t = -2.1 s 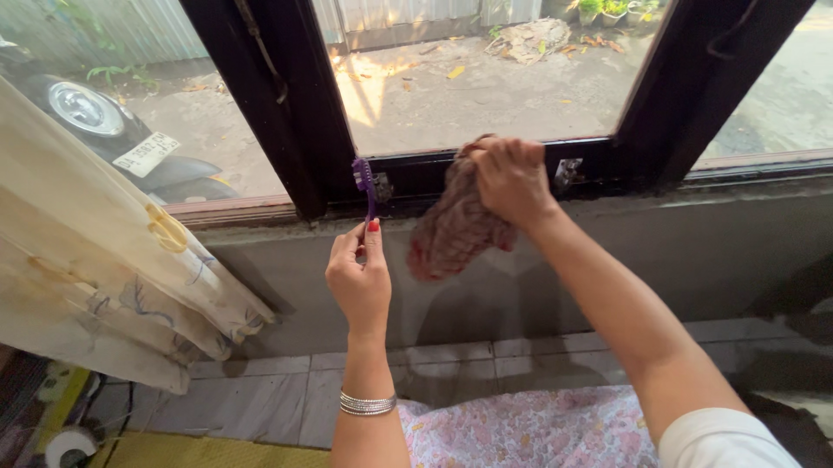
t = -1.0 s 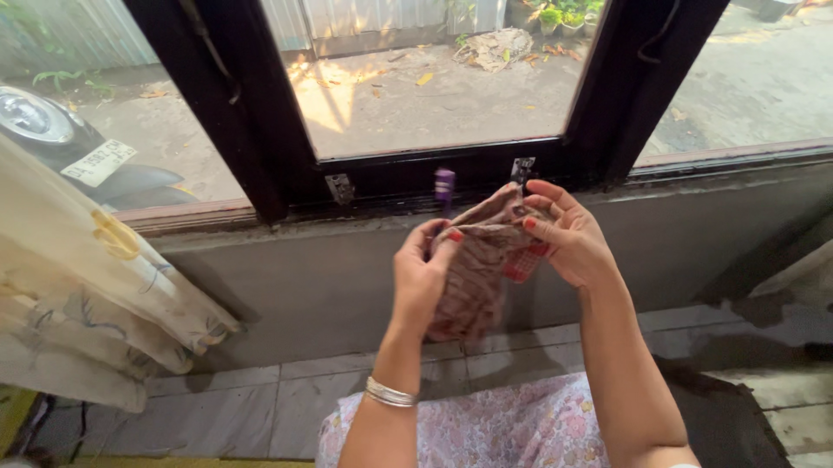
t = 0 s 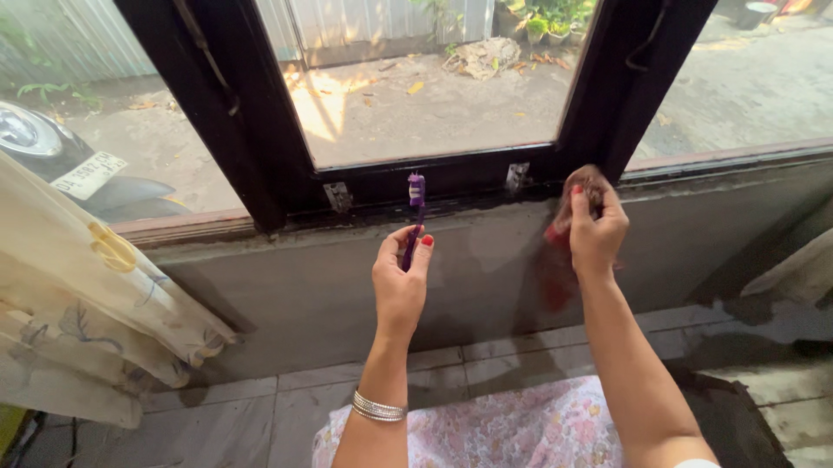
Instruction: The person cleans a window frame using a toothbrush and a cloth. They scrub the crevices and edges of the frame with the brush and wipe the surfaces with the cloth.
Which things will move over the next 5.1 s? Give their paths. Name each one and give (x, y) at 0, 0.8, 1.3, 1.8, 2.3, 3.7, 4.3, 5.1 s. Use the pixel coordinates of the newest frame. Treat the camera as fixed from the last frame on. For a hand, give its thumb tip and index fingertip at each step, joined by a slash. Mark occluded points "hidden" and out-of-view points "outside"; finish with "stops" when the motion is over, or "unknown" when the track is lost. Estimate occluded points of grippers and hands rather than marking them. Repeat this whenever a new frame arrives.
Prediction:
purple toothbrush: (418, 221) (411, 219) (416, 222) (423, 223) (422, 222) (418, 220) (405, 221) (293, 228)
brown and red striped cloth: (564, 241) (570, 240) (567, 239) (586, 199) hidden (532, 248) (479, 268) (452, 273)
left hand: (428, 239)/(422, 229) (417, 238)/(412, 232) (423, 238)/(417, 232) (428, 239)/(422, 233) (429, 239)/(423, 233) (423, 237)/(419, 230) (409, 237)/(406, 230) (293, 255)/(292, 238)
right hand: (581, 186)/(590, 173) (583, 162)/(574, 131) (577, 160)/(567, 135) (603, 103)/(599, 73) unknown

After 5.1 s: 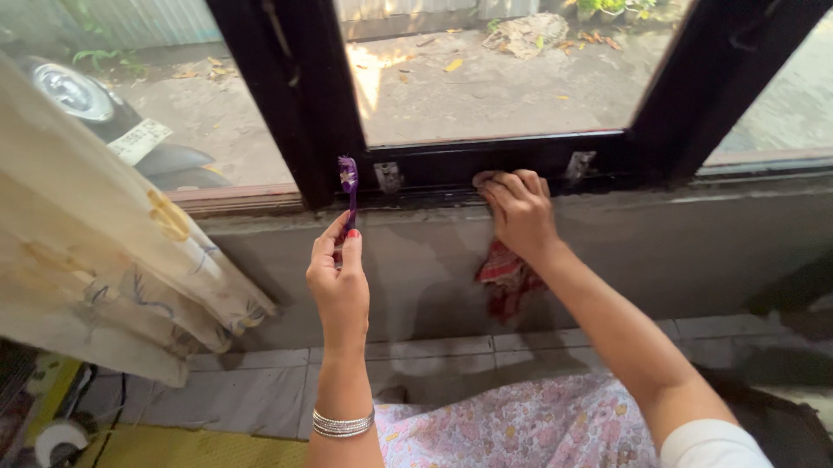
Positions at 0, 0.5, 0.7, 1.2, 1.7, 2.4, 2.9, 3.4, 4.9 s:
purple toothbrush: (353, 208) (341, 210) (340, 208) (339, 204) (341, 214) (360, 208) (321, 210) (310, 208) (504, 214)
brown and red striped cloth: (506, 263) (438, 265) (442, 259) (397, 271) (400, 272) (537, 256) (485, 268) (418, 278) (632, 223)
left hand: (352, 235)/(351, 218) (339, 235)/(338, 218) (338, 235)/(336, 216) (337, 231)/(336, 215) (338, 233)/(335, 219) (358, 233)/(357, 217) (324, 237)/(322, 219) (314, 234)/(309, 214) (525, 239)/(503, 213)
right hand: (487, 194)/(482, 186) (425, 203)/(417, 188) (437, 200)/(426, 191) (363, 214)/(350, 193) (371, 216)/(353, 195) (555, 198)/(544, 189) (470, 224)/(450, 206) (436, 224)/(417, 207) (658, 168)/(649, 156)

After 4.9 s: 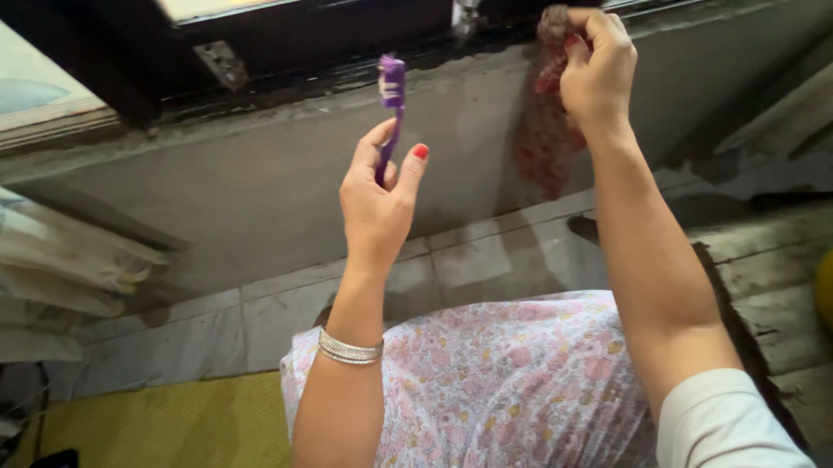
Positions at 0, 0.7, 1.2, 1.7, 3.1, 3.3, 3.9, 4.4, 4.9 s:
purple toothbrush: (394, 124) (466, 85) (538, 29) outside (533, 49) (541, 48) (538, 50) (531, 54) (541, 49)
brown and red striped cloth: (549, 114) (532, 132) (547, 107) (648, 58) (702, 32) outside (657, 69) (681, 57) (734, 4)
left hand: (423, 152)/(394, 123) (481, 107)/(486, 106) (531, 55)/(547, 41) outside/(521, 6) (532, 52)/(520, 57) (535, 50)/(525, 54) (534, 55)/(522, 61) (526, 56)/(515, 61) (535, 52)/(523, 58)
right hand: (574, 41)/(563, 25) (588, 32)/outside (554, 51)/(553, 15) (600, 34)/(624, 14) outside outside outside (728, 1)/outside (728, 10)/outside

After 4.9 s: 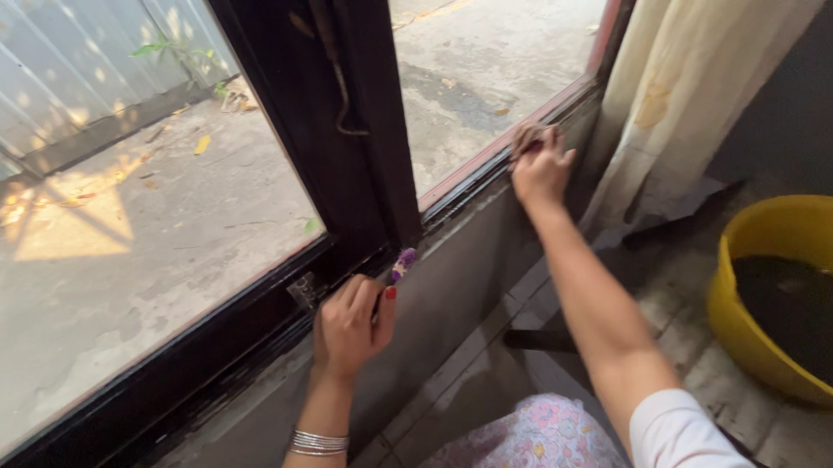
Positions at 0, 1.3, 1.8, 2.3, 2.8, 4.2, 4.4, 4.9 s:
purple toothbrush: (392, 279) (390, 280) (398, 280) (380, 265) (384, 265) stops
brown and red striped cloth: (531, 143) (414, 292) (419, 291) (398, 297) (405, 294) (460, 207) (500, 189) (505, 215)
left hand: (388, 285)/(379, 294) (388, 287)/(381, 291) (395, 286)/(386, 287) (379, 274)/(374, 269) stops
right hand: (529, 149)/(551, 127) (417, 282)/(418, 271) (413, 283)/(415, 277) (405, 291)/(405, 283) (411, 292)/(410, 283) (465, 220)/(463, 197) (486, 200)/(498, 171) (507, 211)/(505, 194)

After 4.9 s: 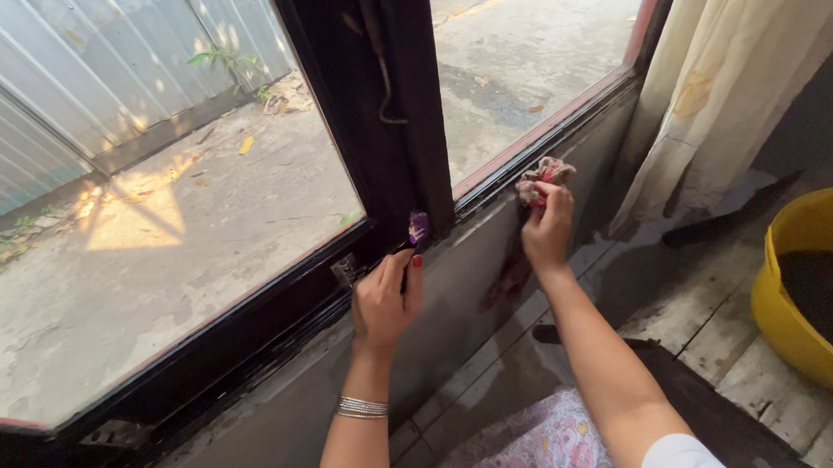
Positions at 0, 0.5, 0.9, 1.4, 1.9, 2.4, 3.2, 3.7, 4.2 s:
purple toothbrush: (415, 247) (413, 249) (415, 252) (414, 253) (416, 253) (414, 249) (392, 272) (374, 271) (327, 273)
brown and red striped cloth: (531, 208) (491, 262) (441, 269) (434, 276) (447, 263) (539, 219) (519, 240) (490, 304) (470, 288)
left hand: (414, 257)/(409, 253) (412, 258)/(407, 253) (414, 259)/(410, 254) (412, 261)/(409, 256) (414, 259)/(409, 255) (413, 258)/(407, 254) (421, 265)/(399, 271) (416, 254)/(391, 283) (367, 266)/(343, 300)
right hand: (533, 204)/(531, 188) (499, 211)/(494, 210) (450, 266)/(447, 262) (432, 280)/(430, 275) (449, 262)/(443, 256) (578, 191)/(566, 178) (598, 188)/(550, 185) (574, 206)/(561, 208) (602, 208)/(584, 206)

